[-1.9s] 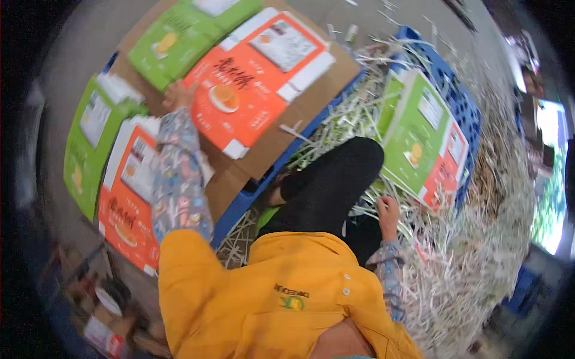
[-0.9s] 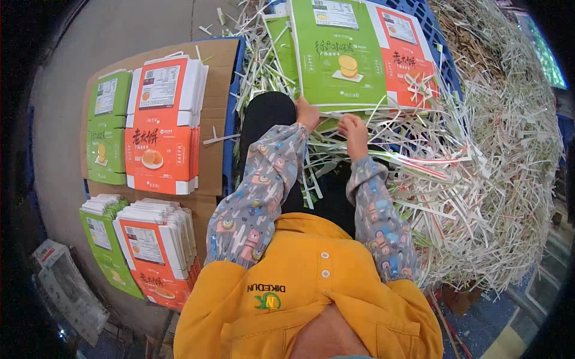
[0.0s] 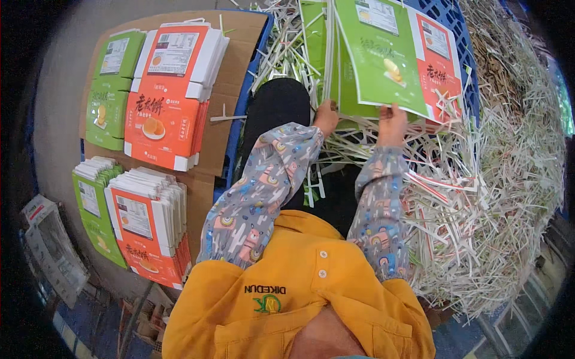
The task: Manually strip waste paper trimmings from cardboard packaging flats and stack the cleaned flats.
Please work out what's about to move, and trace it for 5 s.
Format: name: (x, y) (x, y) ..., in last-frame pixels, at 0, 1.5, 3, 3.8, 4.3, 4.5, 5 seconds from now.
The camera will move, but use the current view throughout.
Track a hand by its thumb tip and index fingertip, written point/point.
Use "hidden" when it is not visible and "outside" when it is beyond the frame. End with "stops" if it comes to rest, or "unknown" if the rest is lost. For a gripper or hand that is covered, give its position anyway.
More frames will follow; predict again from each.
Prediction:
bunch of green carton flats: (382, 54) (387, 56) (381, 49) (383, 52) (384, 51) (378, 48) (412, 56)
bunch of orange carton flats: (438, 70) (444, 77) (442, 71) (443, 70) (443, 71) (439, 66) (450, 66)
left hand: (331, 111)/(334, 106) (351, 109)/(356, 106) (340, 91)/(344, 90) (338, 106)/(331, 100) (339, 104)/(332, 97) (339, 97)/(340, 90) (327, 76)/(336, 77)
right hand: (396, 103)/(397, 102) (386, 112)/(382, 112) (390, 98)/(387, 95) (387, 100)/(384, 98) (387, 102)/(383, 100) (381, 102)/(376, 102) (430, 117)/(437, 106)

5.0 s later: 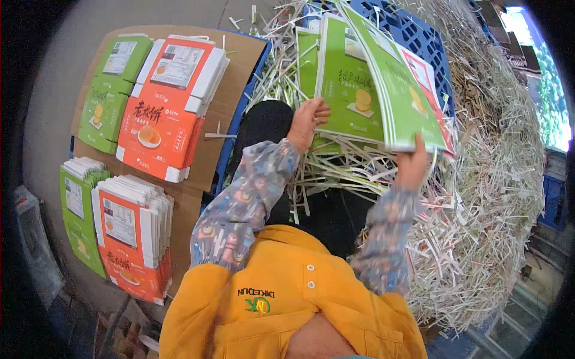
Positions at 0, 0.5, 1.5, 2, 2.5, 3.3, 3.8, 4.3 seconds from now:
bunch of green carton flats: (395, 85) (359, 142) (350, 114) (358, 118) (363, 103) (355, 124) (345, 122) (348, 125)
bunch of orange carton flats: (429, 94) (417, 118) (416, 120) (424, 128) (426, 132) (422, 138) (414, 131) (416, 130)
left hand: (319, 101)/(326, 103) (312, 79)/(311, 70) (333, 157)/(331, 149) (336, 147)/(336, 138) (329, 114)/(332, 112) (333, 160)/(331, 152) (323, 186)/(322, 176) (289, 185)/(293, 180)
right hand: (410, 139)/(416, 130) (370, 212)/(377, 203) (363, 173)/(358, 166) (382, 182)/(374, 182) (382, 227)/(382, 229) (375, 167)/(367, 159) (359, 164)/(361, 160) (373, 170)/(374, 165)

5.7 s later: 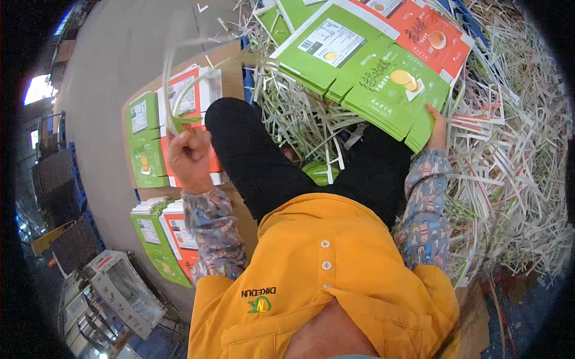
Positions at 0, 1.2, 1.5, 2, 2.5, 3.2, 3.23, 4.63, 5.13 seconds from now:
bunch of green carton flats: (368, 72) (376, 92) (374, 90) (370, 106) (367, 90) (320, 85) (322, 83) (280, 100) (281, 90)
bunch of orange carton flats: (420, 32) (421, 41) (424, 44) (411, 45) (411, 41) (393, 48) (396, 49) (410, 76) (408, 75)
left hand: (194, 130)/(194, 128) (285, 61)/(285, 61) (278, 45)/(275, 52) (273, 32)/(270, 21) (297, 157)/(307, 146) (305, 118)/(303, 108) (304, 117)/(301, 107) (226, 116)/(233, 105) (227, 100)/(235, 88)
right hand: (430, 106)/(421, 102) (437, 137)/(435, 132) (432, 135)/(430, 129) (437, 143)/(431, 138) (448, 122)/(437, 115) (381, 132)/(376, 133) (381, 133)/(377, 136) (457, 129)/(456, 124) (383, 63)/(391, 42)

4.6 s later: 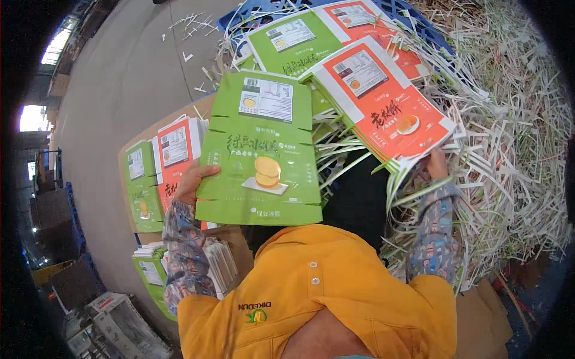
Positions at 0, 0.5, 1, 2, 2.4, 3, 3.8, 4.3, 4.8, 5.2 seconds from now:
bunch of green carton flats: (262, 148) (260, 141) (199, 187) (312, 81) (314, 88) (302, 91) (247, 77) (101, 197) (140, 194) (143, 194)
left hand: (217, 168)/(222, 156) (216, 155)/(221, 143) (141, 235)/(144, 221) (272, 90)/(274, 81) (249, 114)/(245, 103) (253, 116)/(249, 113) (224, 148)/(217, 136) (122, 234)/(120, 234) (158, 219)/(157, 217) (162, 220)/(162, 218)
right hand: (431, 145)/(431, 139) (352, 98)/(358, 76) (329, 102)/(326, 91) (397, 58)/(411, 49) (394, 28)/(393, 27) (336, 49)/(343, 24) (218, 44)/(228, 34) (63, 157)/(53, 158) (258, 104)/(259, 102) (302, 101)/(310, 101)

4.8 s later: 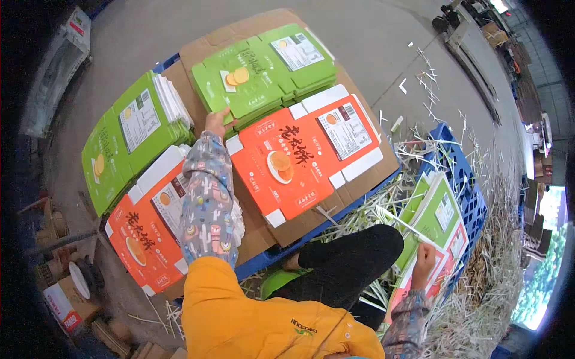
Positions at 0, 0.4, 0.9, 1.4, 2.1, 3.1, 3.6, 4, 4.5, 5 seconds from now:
bunch of orange carton flats: (415, 280) (415, 280) (417, 282) (407, 276) (403, 276) (396, 275) (404, 281) (412, 278) (402, 280) (401, 281)
bunch of white and orange trim strips: hidden hidden hidden hidden hidden (360, 313) (375, 326) (378, 343) (400, 333) hidden
green and white trim frame: hidden hidden hidden hidden (394, 234) (408, 227) (411, 231) (412, 232) (422, 227) (421, 227)
left hand: (228, 103)/(227, 99) (226, 108)/(226, 106) (215, 116)/(208, 116) (287, 173)/(284, 163) (402, 254)/(402, 247) (384, 290)/(383, 284) (394, 298)/(394, 291) (405, 290)/(404, 286) (398, 289)/(399, 281) (395, 290)/(395, 282)
right hand: (422, 248)/(421, 247) (421, 270)/(419, 272) (411, 294)/(410, 294) (393, 315)/(392, 314) (388, 318)/(388, 314) (392, 322)/(386, 322) (394, 328)/(390, 322) (394, 336)/(389, 332) (386, 350)/(386, 352) (387, 337)/(394, 336)

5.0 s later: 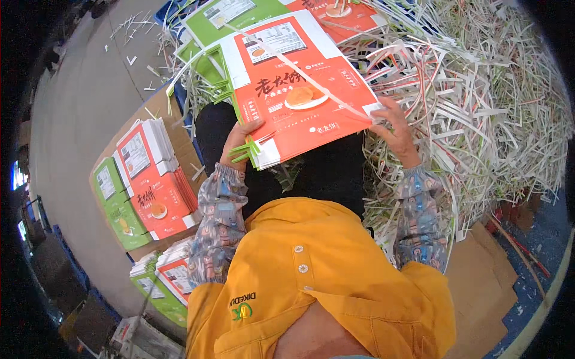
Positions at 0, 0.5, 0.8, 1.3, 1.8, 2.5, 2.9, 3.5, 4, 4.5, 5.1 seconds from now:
bunch of orange carton flats: (289, 83) (290, 83) (292, 77) (303, 78) (397, 47) (381, 96) (366, 96) (349, 108) (321, 114) (311, 116) (272, 110)
long white trim strip: (310, 79) (387, 40) (358, 43) hidden hidden hidden hidden hidden hidden hidden hidden
green and white trim frame: (207, 67) (207, 69) (203, 77) (219, 87) (228, 83) (200, 91) (190, 68) (224, 58) stops
left hand: (261, 120)/(263, 108) (258, 121)/(261, 111) (271, 114)/(274, 105) (292, 140)/(292, 151) (197, 117)/(193, 119) (119, 131)/(117, 128) (133, 75)/(126, 70) (292, 81)/(294, 82) (285, 110)/(284, 102) (276, 117)/(280, 109) (219, 93)/(224, 83)
right hand: (374, 127)/(378, 113) (422, 96)/(423, 95) (369, 128)/(362, 125) (338, 114)/(339, 105) (462, 89)/(456, 79) (469, 134)/(458, 120) (437, 131)/(431, 120) (386, 166)/(387, 149) (336, 202)/(326, 200) (358, 84)/(362, 86) (359, 75)/(359, 80)

